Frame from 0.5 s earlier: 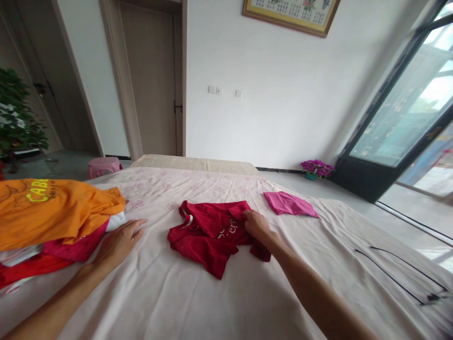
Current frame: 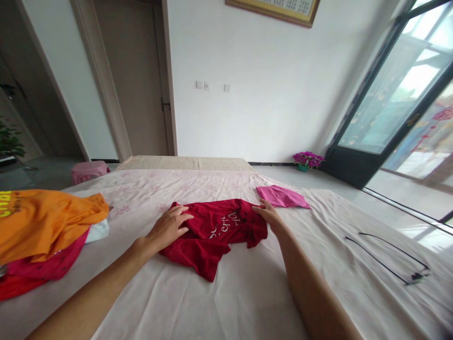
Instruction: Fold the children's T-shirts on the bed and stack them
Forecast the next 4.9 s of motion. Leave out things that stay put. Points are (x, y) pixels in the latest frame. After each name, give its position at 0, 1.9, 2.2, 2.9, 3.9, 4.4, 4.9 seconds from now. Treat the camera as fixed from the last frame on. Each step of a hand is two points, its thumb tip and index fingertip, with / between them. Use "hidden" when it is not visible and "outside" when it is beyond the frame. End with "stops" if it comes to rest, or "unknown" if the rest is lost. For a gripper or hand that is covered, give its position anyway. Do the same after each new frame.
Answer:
dark red T-shirt with white lettering: (212, 231) hidden (24, 218) stops
pink T-shirt with green and white print: (282, 197) (282, 197) (287, 194) (194, 218) (192, 230) (191, 234) (72, 227)
right hand: (254, 208)/(257, 202) (270, 210)/(268, 201) (276, 201)/(273, 202) (194, 173)/(194, 180) (224, 197)/(224, 200) (241, 199)/(244, 204) (233, 224)/(228, 217)

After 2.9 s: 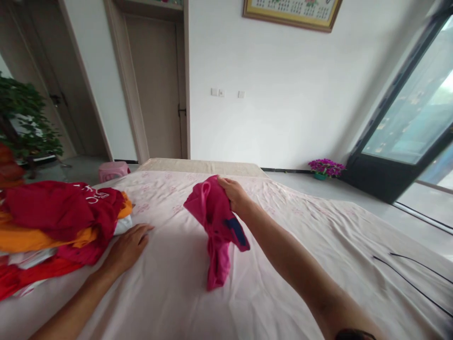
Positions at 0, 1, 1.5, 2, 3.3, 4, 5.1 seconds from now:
pink T-shirt with green and white print: (217, 222) (210, 232) (208, 234) (105, 220) (107, 219) (107, 219) hidden
left hand: (147, 237)/(154, 229) (165, 217)/(169, 216) (143, 198)/(139, 202) (32, 190)/(37, 182) (83, 277)/(92, 261) (75, 279)/(87, 266) unknown
right hand: (212, 178)/(212, 184) (238, 202)/(238, 205) (256, 206)/(259, 211) (247, 231)/(242, 224) (287, 248)/(292, 237) (290, 249)/(292, 238) (290, 250)/(291, 239)

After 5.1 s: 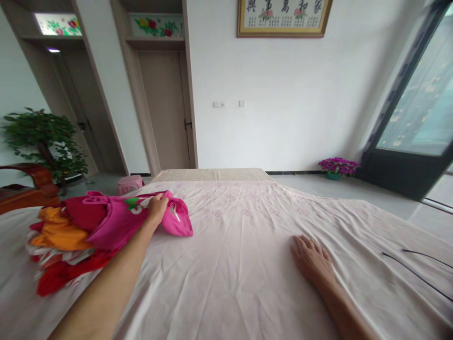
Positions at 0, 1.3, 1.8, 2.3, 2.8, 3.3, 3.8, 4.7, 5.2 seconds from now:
pink T-shirt with green and white print: hidden (201, 238) (217, 230) (228, 226) (229, 226) (222, 232) (221, 246) (218, 242) (218, 239)
right hand: (295, 248)/(296, 238) (221, 207)/(222, 205) (264, 201)/(264, 200) (268, 197)/(269, 194) (272, 248)/(265, 238) (291, 255)/(284, 257) (263, 202)/(263, 208) unknown

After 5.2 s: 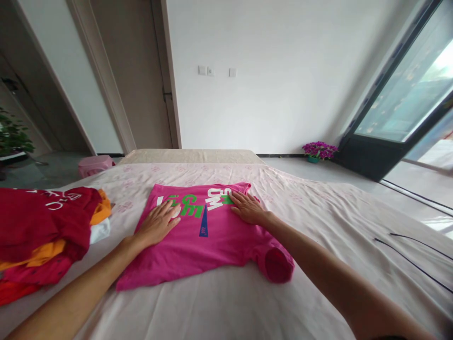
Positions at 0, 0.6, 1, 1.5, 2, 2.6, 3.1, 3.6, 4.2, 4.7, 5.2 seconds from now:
left hand: (179, 220)/(180, 207) (128, 288)/(145, 274) (105, 291)/(116, 293) (160, 259)/(176, 249) (179, 260)/(180, 238) (178, 260)/(180, 238) (178, 259)/(179, 238) (179, 261)/(181, 240) (153, 238)/(150, 233) (148, 216)/(147, 220) (143, 202)/(145, 205)
right hand: (231, 209)/(228, 197) (276, 278)/(260, 254) (301, 269)/(288, 274) (265, 236)/(255, 226) unknown

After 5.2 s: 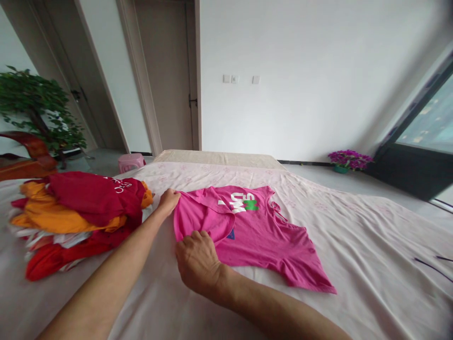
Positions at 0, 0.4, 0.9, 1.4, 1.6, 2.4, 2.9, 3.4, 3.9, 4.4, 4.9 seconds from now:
left hand: (179, 195)/(179, 198) (175, 197)/(172, 192) (177, 192)/(177, 193) (193, 201)/(196, 200) (187, 190)/(189, 189) (180, 189)/(180, 180) (206, 221)/(206, 208) (184, 246)/(186, 237) (155, 270)/(170, 271) (210, 247)/(210, 246) (206, 248)/(209, 230)
right hand: (181, 258)/(182, 255) (159, 281)/(157, 273) (153, 286)/(154, 279) (189, 268)/(189, 266) (181, 263)/(183, 262) (146, 320)/(134, 296) (227, 234)/(222, 222) (294, 232)/(293, 222) (306, 242)/(305, 240) (282, 246)/(275, 231) (292, 258)/(283, 244)

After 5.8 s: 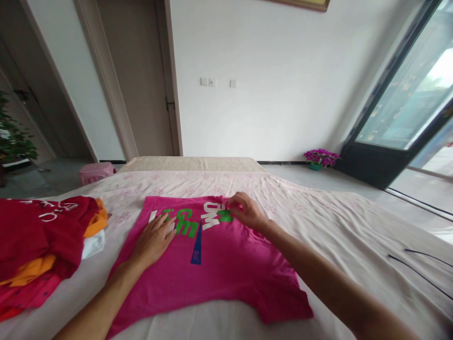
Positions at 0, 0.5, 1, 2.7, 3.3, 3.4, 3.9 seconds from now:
left hand: (174, 229)/(176, 218) (174, 229)/(176, 218) (174, 229)/(176, 218) (170, 207)/(170, 199) (177, 235)/(178, 219) (166, 242)/(169, 224) (165, 268)/(163, 244)
right hand: (236, 208)/(230, 207) (223, 237)/(222, 223) (230, 211)/(231, 211) (228, 196)/(230, 193) (206, 233)/(207, 217) (218, 230)/(218, 215) (209, 266)/(211, 240)

